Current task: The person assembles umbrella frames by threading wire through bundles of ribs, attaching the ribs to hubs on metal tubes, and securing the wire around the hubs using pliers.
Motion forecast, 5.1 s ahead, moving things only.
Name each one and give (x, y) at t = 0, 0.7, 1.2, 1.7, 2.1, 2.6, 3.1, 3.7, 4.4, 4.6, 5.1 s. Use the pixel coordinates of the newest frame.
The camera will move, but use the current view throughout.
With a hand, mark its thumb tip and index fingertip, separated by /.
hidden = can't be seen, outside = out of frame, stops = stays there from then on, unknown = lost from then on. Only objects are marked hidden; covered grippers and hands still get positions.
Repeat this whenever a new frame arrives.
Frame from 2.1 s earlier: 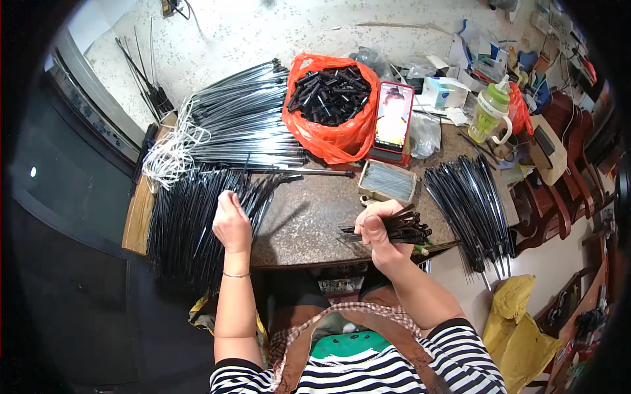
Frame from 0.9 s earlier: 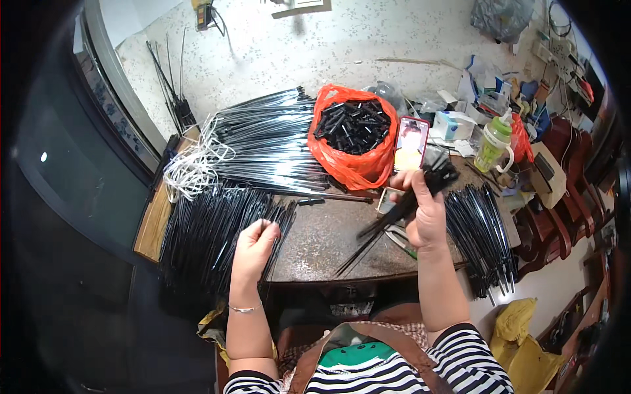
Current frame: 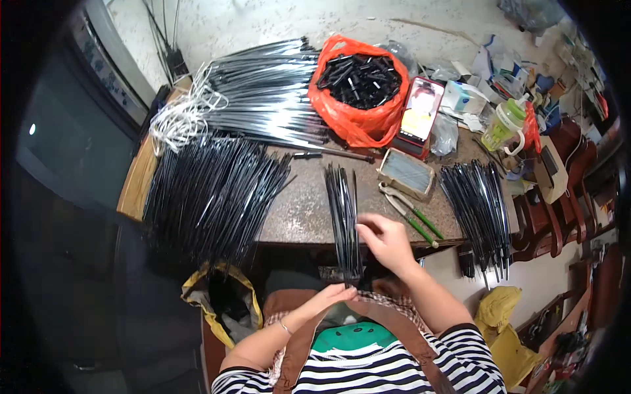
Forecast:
bundle of black umbrella ribs: (344, 225) (362, 243) (342, 220) (178, 236) (170, 259) (332, 224) (333, 210) (327, 212) (327, 208) (353, 203) (346, 203)
left hand: (362, 296)/(366, 308) (338, 264)/(345, 273) (374, 243)/(377, 231) (200, 262)/(210, 264) (200, 289)/(207, 280) (353, 277)/(353, 267) (350, 219)/(356, 212) (347, 232)/(358, 216) (329, 239)/(341, 225) (324, 231)/(326, 226) (359, 230)/(368, 218)
right hand: (368, 239)/(371, 231) (390, 297)/(378, 299) (368, 315)/(364, 295) (343, 198)/(344, 209) (268, 203)/(275, 188) (346, 193)/(344, 207) (364, 202)/(365, 194) (384, 236)/(383, 241) (346, 247)/(350, 251) (362, 244)/(363, 249) (361, 232)/(362, 237)

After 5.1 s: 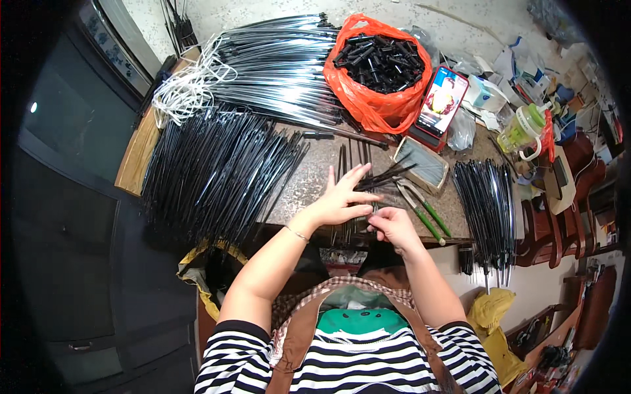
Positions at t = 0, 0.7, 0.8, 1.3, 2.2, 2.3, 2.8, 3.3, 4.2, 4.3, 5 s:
bundle of black umbrella ribs: (363, 191) (364, 198) (359, 200) (354, 195) (350, 204) (350, 200) (354, 197) (354, 196) (356, 191) (357, 193) (340, 201)
left hand: (374, 221)/(385, 209) (373, 218)/(381, 210) (370, 218)/(379, 210) (377, 213)/(382, 208) (368, 211)/(378, 201) (369, 211)/(379, 201) (378, 217)/(384, 211) (386, 217)/(394, 208) (388, 201)/(396, 195) (388, 202)/(394, 196) (383, 222)/(385, 218)
right hand: (377, 224)/(377, 229) (389, 227)/(393, 220) (382, 230)/(393, 202) (379, 198)/(363, 173) (366, 257)/(372, 252) (368, 245)/(381, 224) (374, 203)/(364, 191) (379, 156)/(372, 146) (410, 198)/(403, 185) (409, 200)/(402, 186) (389, 211)/(380, 193)

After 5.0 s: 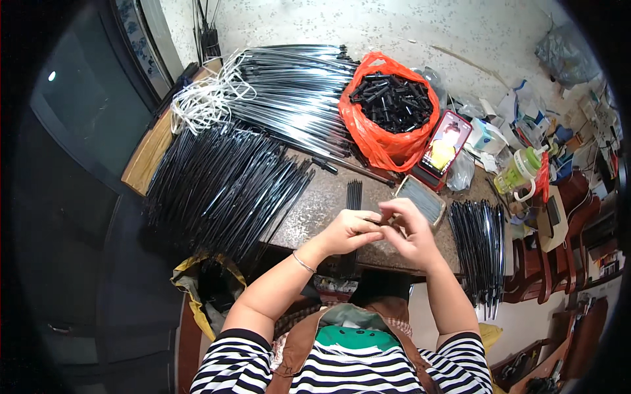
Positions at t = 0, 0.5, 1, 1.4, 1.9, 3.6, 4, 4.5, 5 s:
bundle of black umbrella ribs: (351, 227) (362, 226) (369, 278) (364, 295) (348, 279) (344, 227) (508, 225) (515, 215) (498, 324)
metal tube with black hub: (348, 166) (348, 166) (348, 166) (348, 166) (348, 166) (348, 166) (348, 166) (354, 163) (357, 208)
thin tie wire: hidden hidden hidden hidden (390, 233) (350, 214) (385, 224) (449, 243) (534, 268)
left hand: (386, 248)/(388, 244) (373, 296)/(393, 280) (373, 342)/(395, 320) (366, 321)/(386, 296) (362, 289)/(373, 273) (389, 264)/(385, 266) (451, 216)/(454, 207) (426, 193)/(428, 187) (540, 335)/(610, 211)
right hand: (393, 239)/(387, 222) (367, 237)/(360, 214) (380, 260)/(371, 243) (448, 228)/(452, 225) (406, 255)/(401, 246) (395, 269)/(392, 248) (543, 237)/(516, 209) (535, 204)/(528, 180) (549, 297)/(547, 253)

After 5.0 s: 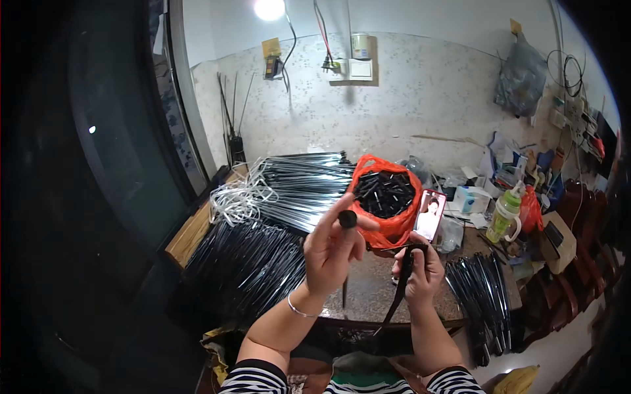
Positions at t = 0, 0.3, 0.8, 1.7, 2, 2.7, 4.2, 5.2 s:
bundle of black umbrella ribs: (403, 280) (382, 303) (377, 299) (379, 257) (374, 250) (373, 250) (350, 299) (320, 289)
metal tube with black hub: (346, 264) (352, 308) (357, 316) (372, 274) (370, 269) (369, 262) (346, 307) (322, 292)
green-handled pliers: (418, 298) (418, 298) (418, 298) (418, 298) (418, 298) (418, 298) (418, 298) (375, 310)
thin tie wire: (409, 247) (371, 283) (376, 277) (367, 238) (367, 225) (377, 214) (358, 298) (329, 290)
left hand: (360, 240)/(355, 206) (363, 283)/(364, 254) (363, 292)/(361, 274) (378, 256)/(391, 235) (366, 239)/(385, 229) (378, 241)/(371, 220) (372, 308)/(362, 305) (343, 299)/(333, 295)
right hand: (428, 258)/(422, 240) (397, 281)/(393, 257) (384, 287)/(384, 268) (401, 252)/(405, 222) (392, 247)/(395, 219) (394, 239)/(389, 223) (366, 311)/(368, 305) (395, 335)/(397, 326)

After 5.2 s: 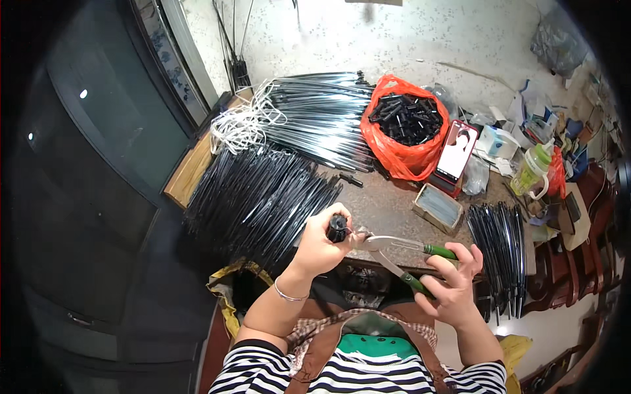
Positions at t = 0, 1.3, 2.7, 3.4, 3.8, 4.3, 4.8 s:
bundle of black umbrella ribs: (337, 231) (323, 241) (321, 238) (360, 210) (462, 193) (422, 215) (443, 193)
metal tube with black hub: (337, 228) (325, 236) (321, 230) (371, 216) (478, 183) (440, 197) (475, 176)
green-handled pliers: (399, 256) (364, 284) (369, 261) (443, 226) (487, 242) stops
thin tie wire: (350, 232) (340, 242) (339, 233) hidden hidden hidden hidden
left hand: (367, 247)/(355, 241) (350, 256)/(346, 227) (368, 251)/(347, 214) (347, 188)/(343, 166) (388, 256)/(414, 203) (437, 211)/(442, 192) (396, 140)/(390, 129)
right hand: (429, 303)/(434, 292) (383, 326)/(373, 315) (378, 296)/(379, 284) (446, 251)/(459, 241) (485, 192)/(481, 185) (440, 225)/(436, 209) (465, 192)/(468, 185)

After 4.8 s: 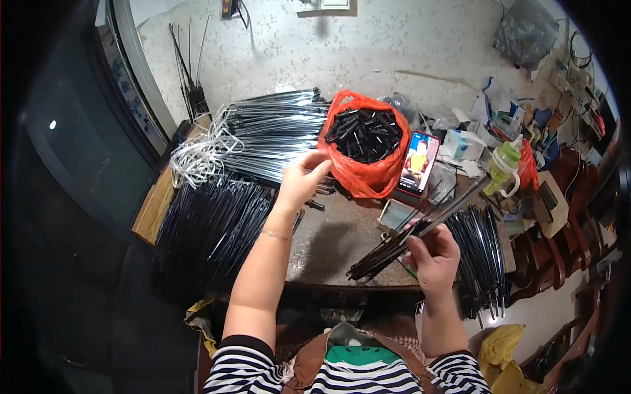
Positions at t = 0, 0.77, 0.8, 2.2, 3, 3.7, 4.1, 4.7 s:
bundle of black umbrella ribs: (389, 251) (370, 281) (371, 285) (348, 288) (374, 270) (382, 265) (367, 274) (336, 301)
metal tube with black hub: (426, 228) (386, 242) (388, 245) (360, 246) (377, 227) (375, 226) (363, 245) (368, 287)
black plastic runner hub: (314, 205) (377, 134) (378, 136) (366, 209) (353, 210) (337, 218) (329, 235) (420, 246)
left hand: (340, 188)/(334, 174) (406, 192)/(422, 170) (410, 200)/(427, 179) (364, 273)/(356, 236) (384, 253)/(376, 233) (382, 249)/(356, 230) (370, 274)/(363, 254) (307, 317)/(291, 303)
right hand: (415, 246)/(418, 239) (383, 282)/(388, 272) (383, 283)/(389, 272) (360, 284)/(372, 264) (382, 264)/(393, 246) (391, 260)/(393, 241) (384, 277)/(386, 255) (375, 297)/(380, 281)

